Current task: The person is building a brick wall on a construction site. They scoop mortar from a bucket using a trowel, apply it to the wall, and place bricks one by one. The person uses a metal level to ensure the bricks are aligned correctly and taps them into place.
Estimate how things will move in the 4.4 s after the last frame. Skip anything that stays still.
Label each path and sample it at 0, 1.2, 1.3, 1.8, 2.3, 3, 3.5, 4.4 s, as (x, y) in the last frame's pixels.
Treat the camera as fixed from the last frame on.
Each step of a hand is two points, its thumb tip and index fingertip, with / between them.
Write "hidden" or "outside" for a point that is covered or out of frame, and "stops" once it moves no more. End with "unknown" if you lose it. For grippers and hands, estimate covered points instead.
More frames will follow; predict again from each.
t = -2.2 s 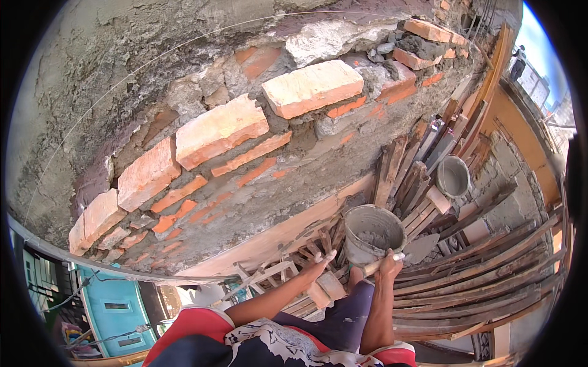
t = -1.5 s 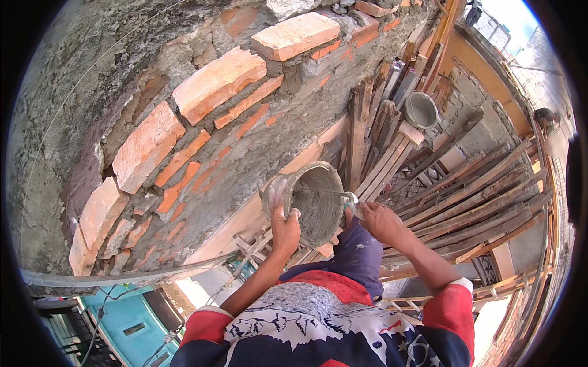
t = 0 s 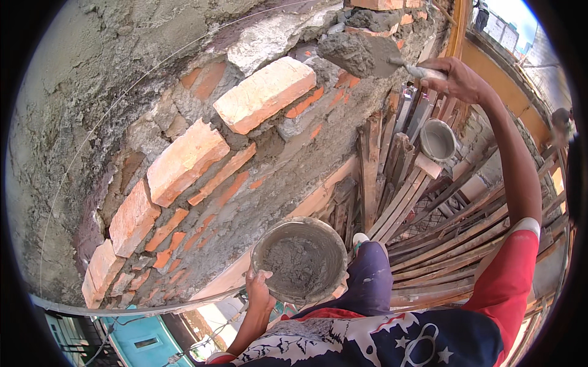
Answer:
grey mortar bucket: (299, 261) (282, 277) (279, 278) (277, 283) (274, 287) (270, 281) (233, 281) (236, 293)
steel trowel with wooden handle: (395, 61) (394, 85) (389, 95) (397, 57) (374, 77) (337, 239) (296, 269) (275, 278)
left hand: (270, 275)/(264, 254) (257, 288)/(251, 275) (255, 292)/(250, 278) (255, 296)/(248, 283) (254, 298)/(246, 284) (261, 287)/(251, 271) (250, 285)/(229, 264) (228, 303)/(210, 276)
right hand: (421, 82)/(418, 72) (408, 102)/(410, 114) (407, 111)/(404, 124) (415, 54)/(425, 67) (396, 66)/(398, 91) (357, 266)/(355, 255) (308, 276)/(303, 261) (293, 293)/(300, 276)

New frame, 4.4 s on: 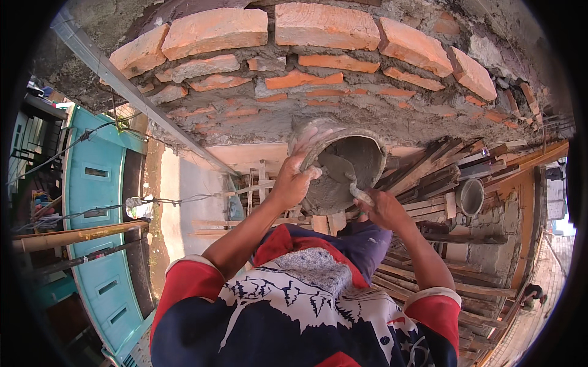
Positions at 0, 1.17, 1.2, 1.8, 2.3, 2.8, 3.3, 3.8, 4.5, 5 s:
grey mortar bucket: (338, 168) (345, 186) (342, 185) (326, 191) (314, 195) (322, 167) (332, 167) (361, 179) (339, 180) (339, 184)
steel trowel with wooden handle: (348, 181) (518, 107) (522, 108) (472, 147) (449, 150) (377, 200) (349, 184) (341, 209) (523, 128) (507, 138)
left hand: (313, 172)/(325, 135) (316, 184)/(317, 163) (314, 185)/(316, 164) (297, 188)/(302, 169) (288, 190)/(292, 175) (307, 171)/(311, 141) (320, 174)/(329, 142) (340, 188)/(364, 169) (313, 171)/(320, 155) (312, 177)/(316, 161)
right hand: (359, 204)/(368, 194) (517, 136)/(523, 129) (515, 139)/(519, 134) (479, 152)/(466, 147) (446, 167)/(434, 168) (378, 235)/(388, 222) (353, 206)/(358, 192) (343, 226)/(336, 228) (520, 156)/(521, 155) (505, 149)/(495, 147)

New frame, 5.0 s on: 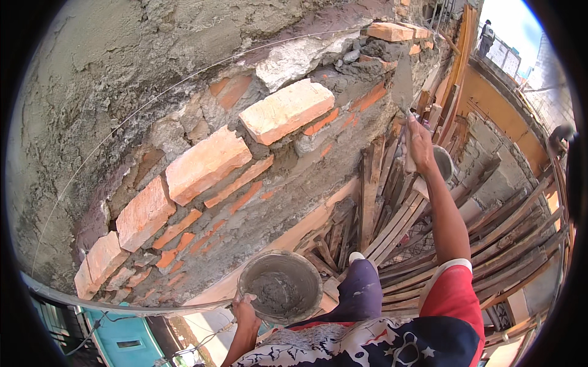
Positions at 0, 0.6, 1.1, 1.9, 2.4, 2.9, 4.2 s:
grey mortar bucket: (280, 286) (264, 299) (268, 301) (259, 301) (248, 311) (245, 314) (228, 328)
steel trowel with wooden handle: (404, 101) (403, 81) (388, 87) (337, 138) (349, 137) (372, 107) (229, 315)
left hand: (252, 297)/(249, 281) (238, 307)/(235, 294) (243, 310)/(239, 296) (233, 311)/(230, 297) (228, 323)/(224, 312) (226, 326)/(221, 316) (220, 342)/(210, 333)
right hand: (410, 117)/(402, 123) (419, 90)/(426, 100) (401, 77)/(416, 91) (342, 160)/(338, 163) (354, 155)/(355, 157) (380, 123)/(370, 132) (250, 319)/(240, 309)

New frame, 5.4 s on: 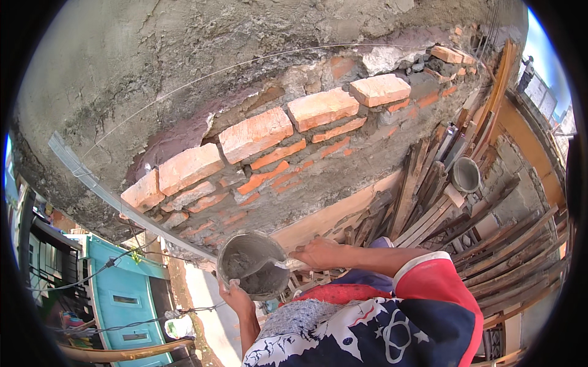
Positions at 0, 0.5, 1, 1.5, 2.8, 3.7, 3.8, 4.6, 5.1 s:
grey mortar bucket: (253, 264) (264, 272) (287, 256) (287, 260) (292, 258) (305, 245) (310, 239) (306, 242) (304, 250)
steel trowel with wooden handle: (274, 263) (443, 91) (435, 72) (434, 72) (456, 85) (406, 133) (404, 156) (445, 83) (441, 90)
left hand: (232, 280)/(223, 270) (240, 283)/(234, 273) (261, 269)/(258, 256) (260, 268)/(259, 260) (266, 268)/(266, 258) (279, 250)/(277, 238) (284, 243)/(283, 233) (283, 252)/(279, 240) (281, 258)/(278, 247)
right hand: (304, 268)/(294, 256) (463, 121)/(469, 111) (463, 79)/(462, 77) (465, 80)/(462, 78) (462, 111)/(464, 111) (405, 156)/(393, 157) (400, 181)/(391, 182) (451, 104)/(457, 99) (451, 109)/(457, 103)

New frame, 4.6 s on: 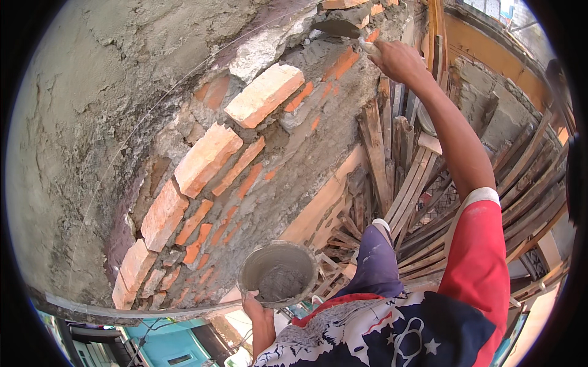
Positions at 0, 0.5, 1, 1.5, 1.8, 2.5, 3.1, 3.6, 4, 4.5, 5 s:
grey mortar bucket: (277, 273) (281, 280) (278, 279) (278, 283) (280, 282) (281, 283) (284, 280) (286, 281) (279, 285) (280, 284) (286, 280)
steel trowel with wooden handle: (353, 35) (351, 47) (352, 41) (342, 40) (349, 52) (348, 42) (344, 82) (316, 125) (415, 88) (353, 69) (338, 55)
left hand: (257, 292)/(252, 280) (260, 296)/(256, 285) (257, 296)/(252, 284) (259, 299)/(256, 290) (261, 299)/(256, 289) (259, 300)/(259, 293) (264, 297)/(261, 288) (264, 296)/(262, 288) (259, 299)/(255, 290) (261, 298)/(257, 290) (266, 295)/(262, 287)
right hand: (372, 58)/(378, 47) (374, 64)/(380, 52) (377, 56)/(380, 44) (375, 63)/(373, 45) (377, 75)/(378, 58) (373, 65)/(377, 52) (335, 112)/(345, 106) (321, 153)/(312, 155) (379, 108)/(383, 105) (360, 110)/(371, 89) (364, 93)/(365, 73)

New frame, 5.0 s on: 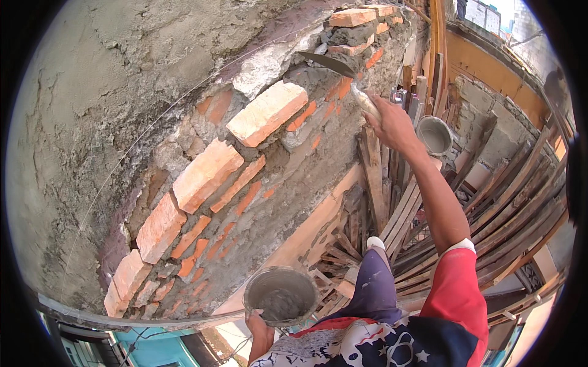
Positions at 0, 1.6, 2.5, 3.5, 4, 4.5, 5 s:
grey mortar bucket: (280, 295) (399, 232) (406, 230) (397, 232) (409, 214) stops
steel trowel with wooden handle: (345, 73) (405, 236) (406, 234) (403, 238) (406, 231) (406, 231) hidden
orange clay brick: (345, 289) (348, 301) (338, 308) (324, 267) (348, 217) (348, 64) (329, 65)
left hand: (260, 309)/(256, 301) (346, 280)/(340, 284) (336, 290)/(333, 295) (327, 251)/(335, 245) (368, 228)/(337, 180) (339, 93)/(340, 55) (313, 75)/(317, 55)
right hand: (368, 113)/(371, 93) (406, 243)/(419, 248) (407, 241)/(419, 244) (408, 241)/(423, 241) (384, 200)/(377, 195) (375, 52)/(371, 48) (397, 136)/(391, 135)

